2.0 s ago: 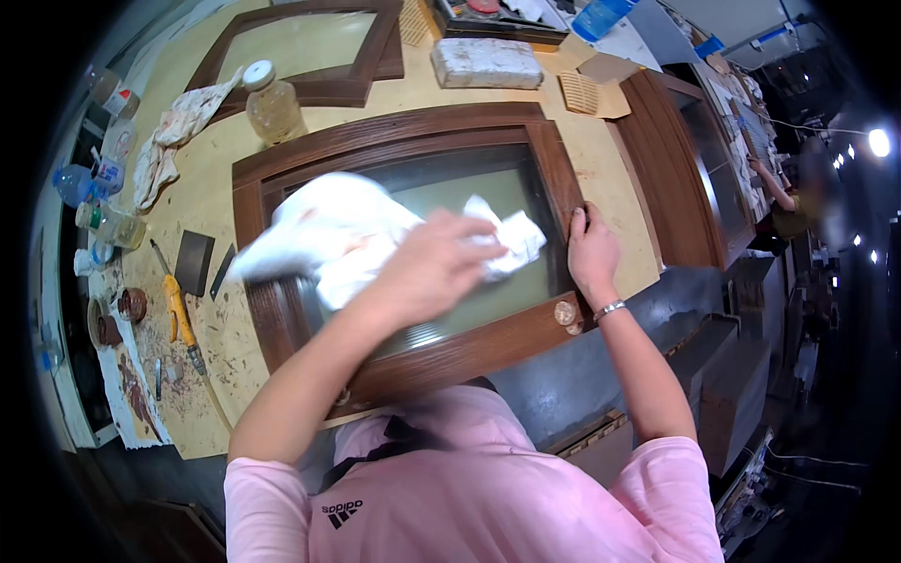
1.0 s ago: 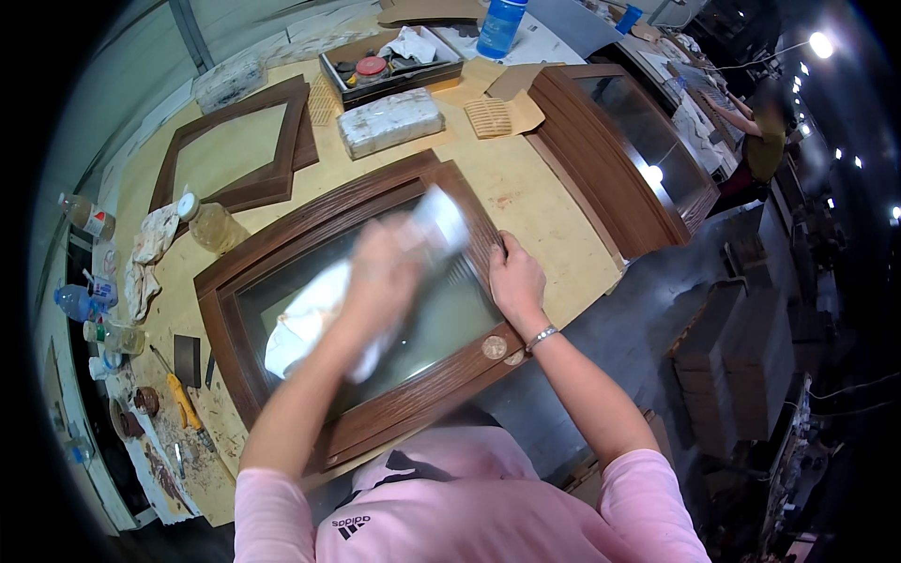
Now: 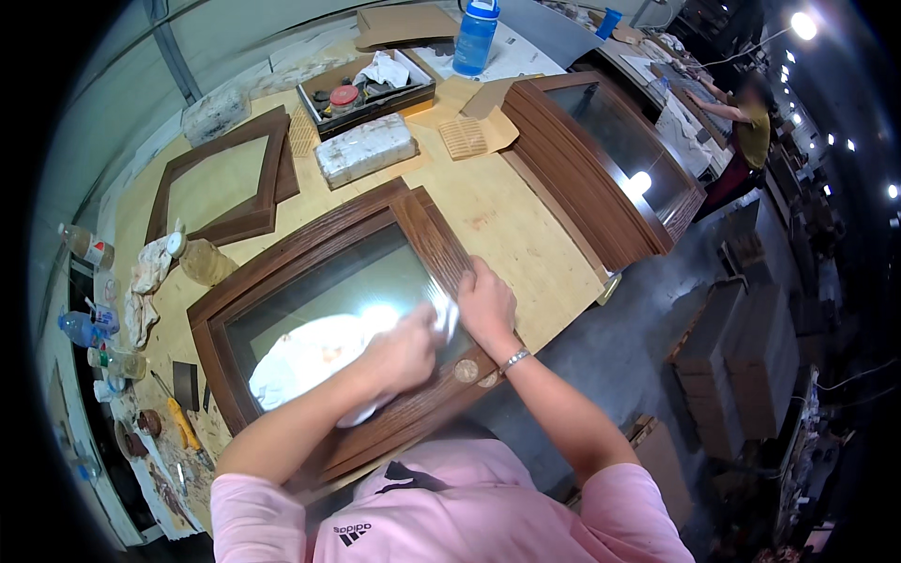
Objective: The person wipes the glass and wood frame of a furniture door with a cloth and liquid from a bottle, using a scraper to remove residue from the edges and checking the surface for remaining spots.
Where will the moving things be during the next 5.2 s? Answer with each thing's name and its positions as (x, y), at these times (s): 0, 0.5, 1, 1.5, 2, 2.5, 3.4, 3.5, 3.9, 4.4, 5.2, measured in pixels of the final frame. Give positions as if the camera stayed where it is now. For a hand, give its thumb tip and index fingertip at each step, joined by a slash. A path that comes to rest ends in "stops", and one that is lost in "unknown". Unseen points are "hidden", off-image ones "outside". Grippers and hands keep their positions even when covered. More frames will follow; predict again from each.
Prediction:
white cleaning cloth: (321, 355) (283, 372) (259, 428) (271, 440) (205, 472) (157, 421) (225, 414) (225, 431) (240, 447) (227, 394) (367, 343)
wood-framed glass door: (352, 321) (352, 325) (350, 338) (361, 336) (307, 307) (318, 327) (356, 328) (354, 329) (347, 332) (358, 333) (351, 327)
left hand: (425, 335)/(438, 326) (263, 323)/(259, 294) (220, 371)/(204, 356) (231, 372)/(222, 361) (180, 416)/(161, 391) (155, 426)/(141, 410) (237, 436)/(233, 420) (224, 444)/(219, 429) (220, 407)/(210, 400) (209, 335)/(188, 322) (449, 386)/(475, 370)
right hand: (468, 273)/(474, 259) (466, 274)/(474, 259) (452, 286)/(472, 251) (473, 246)/(486, 258) (475, 200)/(482, 190) (485, 214)/(489, 200) (480, 257)/(464, 249) (479, 260)/(463, 251) (467, 246)/(464, 216) (448, 258)/(468, 230) (461, 238)/(459, 249)

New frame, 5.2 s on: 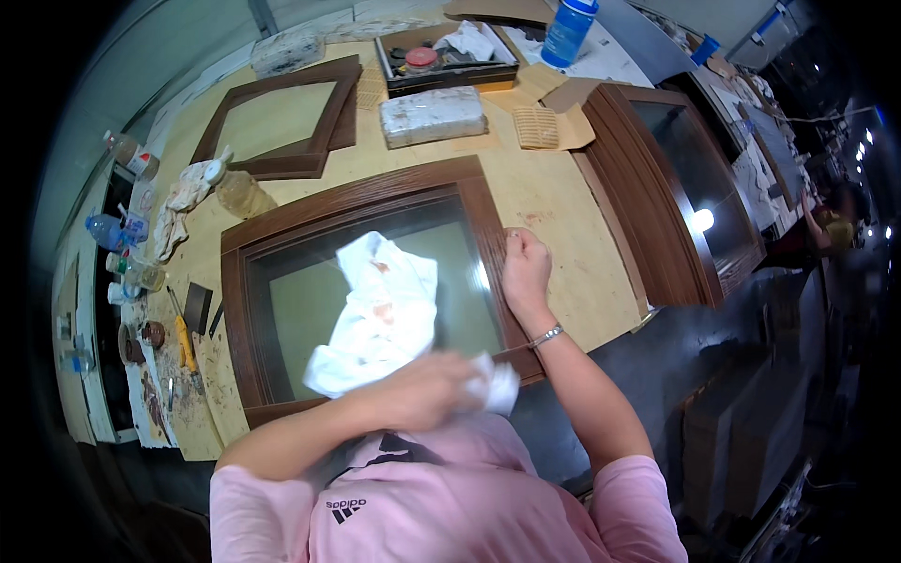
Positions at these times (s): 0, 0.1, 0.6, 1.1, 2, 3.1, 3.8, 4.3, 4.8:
white cleaning cloth: (380, 317) (384, 299) (351, 390) (276, 379) (263, 349) (214, 335) (240, 284) (231, 355) (265, 432)
wood-framed glass door: (373, 293) (368, 294) (362, 297) (352, 307) stops
white-capped bottle of yellowish liquid: (241, 193) (241, 193) (241, 193) (241, 193) (219, 203) (246, 188) (255, 195) stops
left hand: (452, 382)/(483, 373) (425, 367)/(449, 355) (335, 383)/(342, 361) (227, 353)/(237, 322) (214, 307)/(216, 278) (191, 313)/(188, 285) (227, 277)/(234, 247) (250, 378)/(257, 353) (261, 450)/(266, 434)
right hand: (506, 233)/(501, 242) (504, 232)/(499, 241) (489, 248)/(494, 232) (269, 256)/(278, 226) (222, 254)/(220, 247) (242, 200)/(256, 173) (262, 220)/(284, 188) (264, 216)/(291, 187) (359, 192)/(374, 150)

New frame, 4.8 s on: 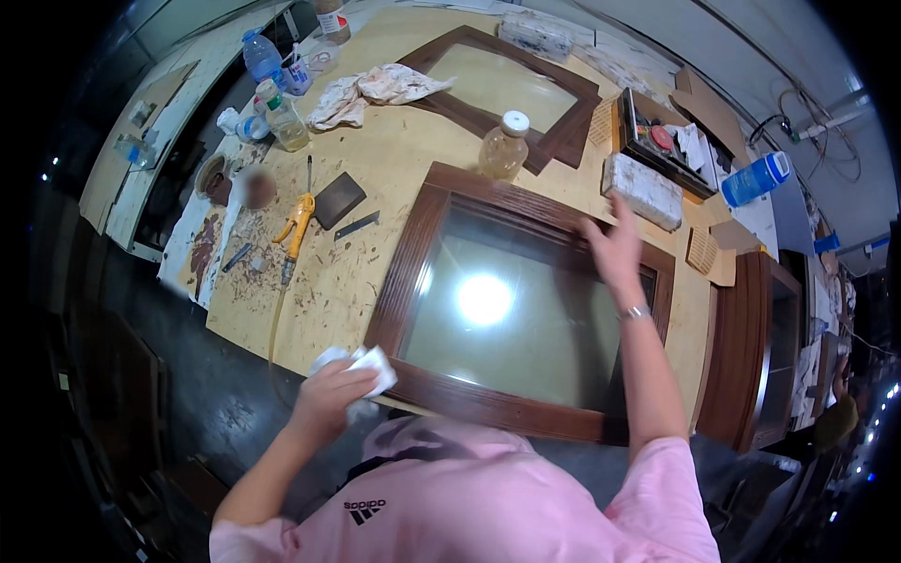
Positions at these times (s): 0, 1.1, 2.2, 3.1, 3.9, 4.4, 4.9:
white cleaning cloth: (369, 369) (355, 401) (516, 280) (505, 319) (453, 197) (530, 299) (524, 287)
wood-framed glass door: (514, 307) (523, 312) (536, 309) (547, 311) (538, 320) stops
left hand: (350, 383)/(369, 372) (336, 368)/(348, 343) (601, 304)/(628, 297) (590, 374)/(615, 380) (475, 235)/(486, 229) (501, 369)/(535, 371) (504, 363)/(532, 364)
right hand: (588, 223)/(615, 198) (628, 381)/(643, 376) (624, 381)/(637, 386) (643, 372)/(636, 383) (629, 377)/(639, 386) (634, 403)/(630, 408) (594, 452)/(628, 437)

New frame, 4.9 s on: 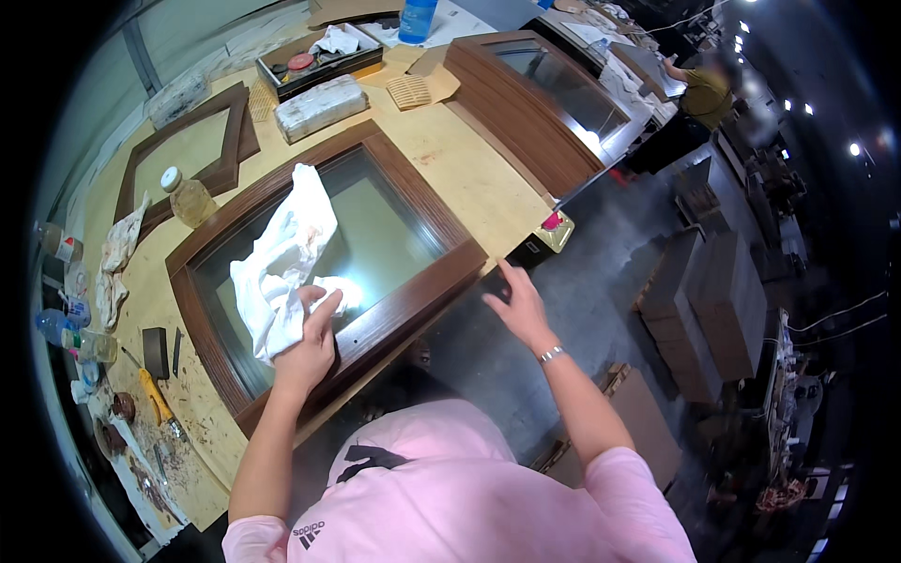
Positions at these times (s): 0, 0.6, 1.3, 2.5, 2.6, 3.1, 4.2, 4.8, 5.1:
white cleaning cloth: (286, 260) (288, 259) (275, 297) (279, 230) stops
yellow sheet of small brown stickers: (408, 91) (408, 91) (410, 97) (380, 196) (374, 201) (347, 210) (285, 199) (316, 212) (315, 256)
left hand: (323, 321)/(337, 299) (325, 324)/(337, 301) (321, 357)/(331, 322) (366, 229)/(343, 191) (364, 250)/(343, 208) (340, 251)/(328, 230) (282, 241)/(270, 227) (284, 272)/(244, 239) (289, 257)/(252, 228)
right hand: (488, 301)/(499, 262) (547, 295)/(548, 292) (418, 92)/(412, 78) (407, 229)/(399, 209) (396, 230)/(382, 215) (353, 232)/(345, 241) (337, 249)/(335, 190) (360, 196)/(357, 131) (347, 228)/(330, 159)

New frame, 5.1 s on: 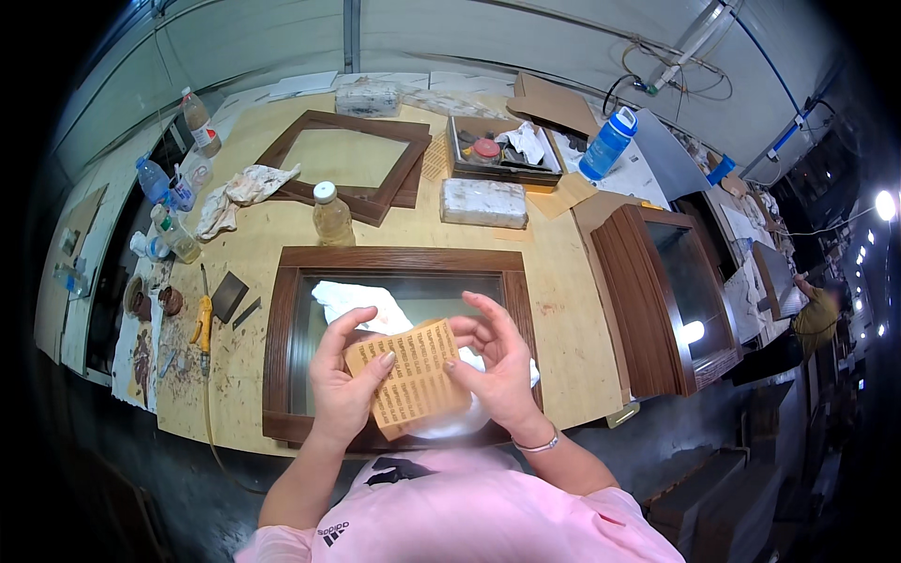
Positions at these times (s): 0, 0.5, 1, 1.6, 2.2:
yellow sheet of small brown stickers: (410, 374) (393, 356) (420, 345) (441, 330) (439, 318)
left hand: (389, 357)/(371, 313) (362, 341)/(352, 319) (411, 396)/(410, 375) (414, 393)/(411, 374) (407, 380)/(403, 367)
right hand: (447, 362)/(464, 295) (436, 371)/(440, 322) (430, 360)/(417, 355) (426, 377)/(424, 348) (418, 365)/(416, 341)

